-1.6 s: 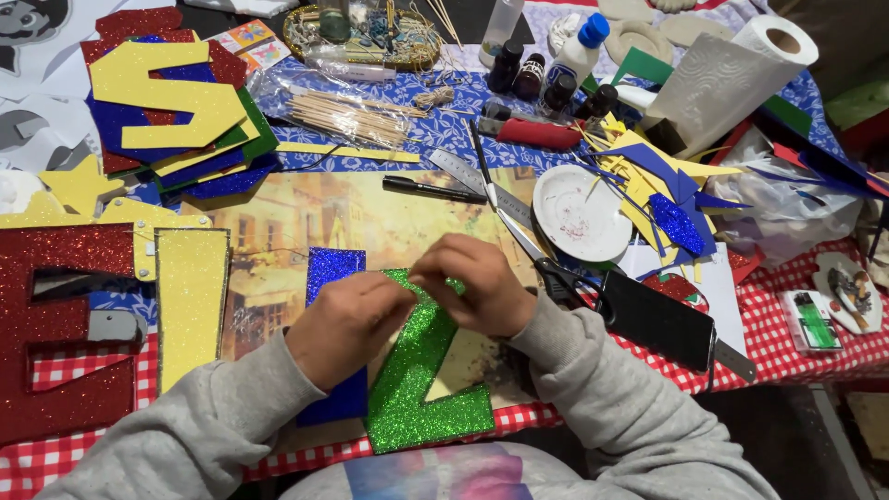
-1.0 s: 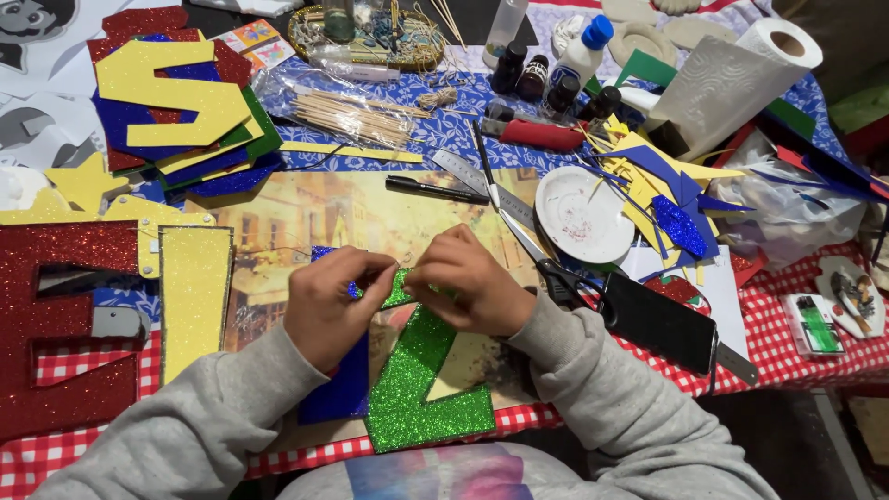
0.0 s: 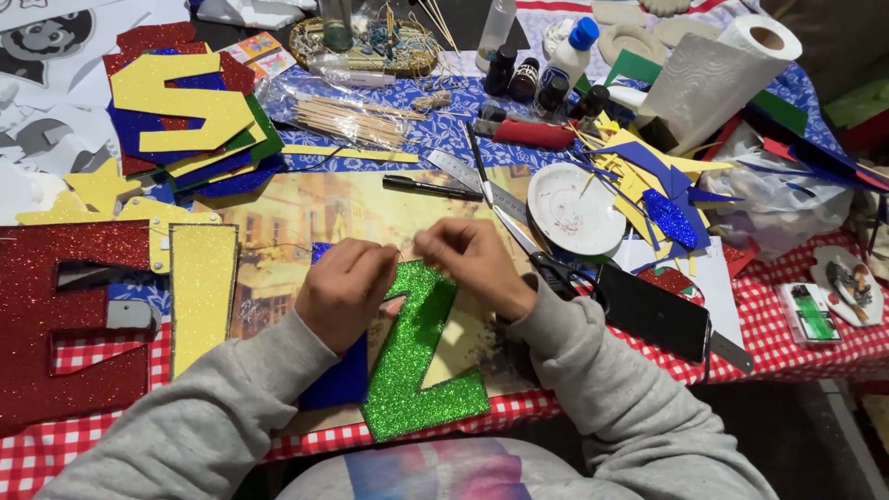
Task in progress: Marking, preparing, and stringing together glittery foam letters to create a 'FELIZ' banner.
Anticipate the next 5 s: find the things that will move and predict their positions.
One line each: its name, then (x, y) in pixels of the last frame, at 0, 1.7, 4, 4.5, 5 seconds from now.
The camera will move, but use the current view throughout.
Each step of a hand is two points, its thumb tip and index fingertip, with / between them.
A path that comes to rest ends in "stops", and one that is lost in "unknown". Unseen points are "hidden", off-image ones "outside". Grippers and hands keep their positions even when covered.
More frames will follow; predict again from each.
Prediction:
red glitter foam letter E: (49, 317) (49, 317) (67, 340) (210, 309) (209, 287)
yellow glitter foam letter L: (203, 299) (203, 299) (203, 299) (257, 311) (217, 307)
left hand: (395, 265)/(392, 253) (45, 249)/(26, 199) unknown
right hand: (421, 242)/(418, 254) (440, 266)/(435, 235) (128, 279)/(89, 218) (218, 228)/(199, 192) (265, 245)/(231, 176)

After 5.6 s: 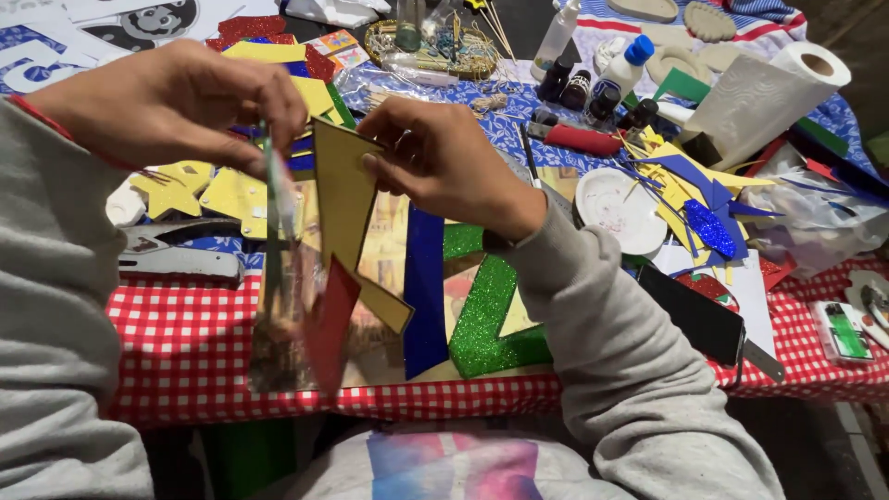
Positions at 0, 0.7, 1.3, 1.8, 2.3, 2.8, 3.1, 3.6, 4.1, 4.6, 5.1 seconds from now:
green foam letter F: (274, 222) (292, 232) (304, 204) (312, 220) (293, 200) (301, 235) (278, 181) (270, 207) (291, 246) (305, 204) (319, 232)
red glitter foam letter E: (322, 312) (346, 281) (333, 267) (345, 247) (335, 256) (331, 271) (323, 251) (312, 256) (303, 254) (320, 240) (333, 275)
yellow glitter foam letter L: (346, 222) (326, 183) (337, 203) (347, 220) (339, 207) (335, 207) (332, 207) (328, 207) (352, 226) (330, 253) (356, 240)
blue glitter foam letter I: (425, 292) (408, 331) (359, 254) (381, 221) (366, 235) (353, 222) (350, 229) (359, 228) (383, 239) (336, 246) (402, 233)
green glitter foam letter Z: (488, 306) (468, 321) (409, 263) (434, 250) (412, 256) (415, 257) (409, 263) (417, 251) (430, 267) (405, 245) (392, 275)
left hand: (260, 174)/(272, 158) (280, 186)/(296, 169) (305, 176)/(314, 170) (303, 186)/(311, 173) (298, 157)/(297, 152) (290, 184)/(304, 171) (269, 159)/(288, 150) (276, 168)/(288, 158) (284, 188)/(299, 179) (312, 161)/(311, 148) (294, 181)/(305, 162)
right hand: (359, 166)/(358, 148) (399, 275)/(381, 252) (379, 184)/(369, 162) (384, 166)/(376, 146) (373, 182)/(348, 163) (354, 177)/(326, 153) (344, 186)/(326, 154) (356, 172)/(346, 143) (361, 176)/(340, 133) (335, 162)/(338, 85) (382, 199)/(366, 141)

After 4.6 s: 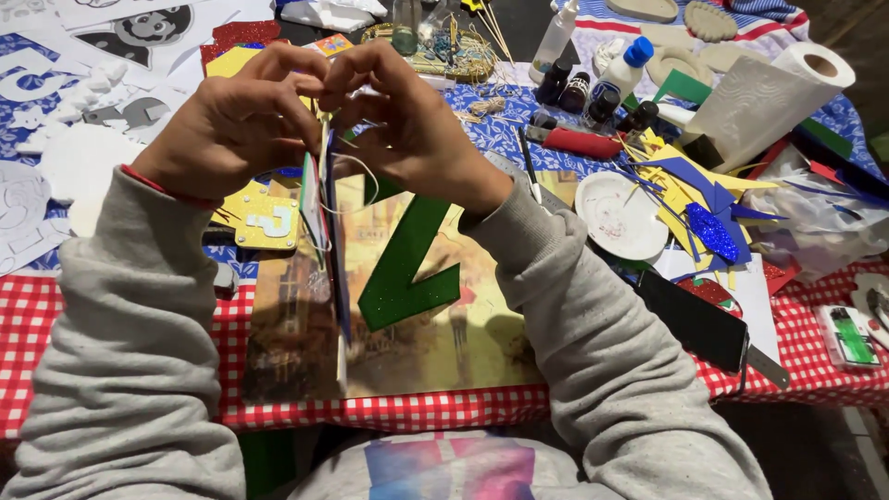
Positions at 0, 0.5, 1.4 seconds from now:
green foam letter F: (308, 208) (322, 236) (339, 193)
red glitter foam letter E: (324, 243) (337, 278) (369, 257)
yellow glitter foam letter L: (333, 257) (359, 244) (386, 300)
blue glitter foam letter I: (339, 250) (405, 237) hidden
green glitter foam letter Z: (408, 250) (395, 279) hidden
left hand: (315, 166)/(314, 153) (298, 186)/(308, 166) (360, 130)/(351, 60)
right hand: (338, 166)/(341, 90) (385, 202)/(369, 144) (400, 125)/(385, 131)

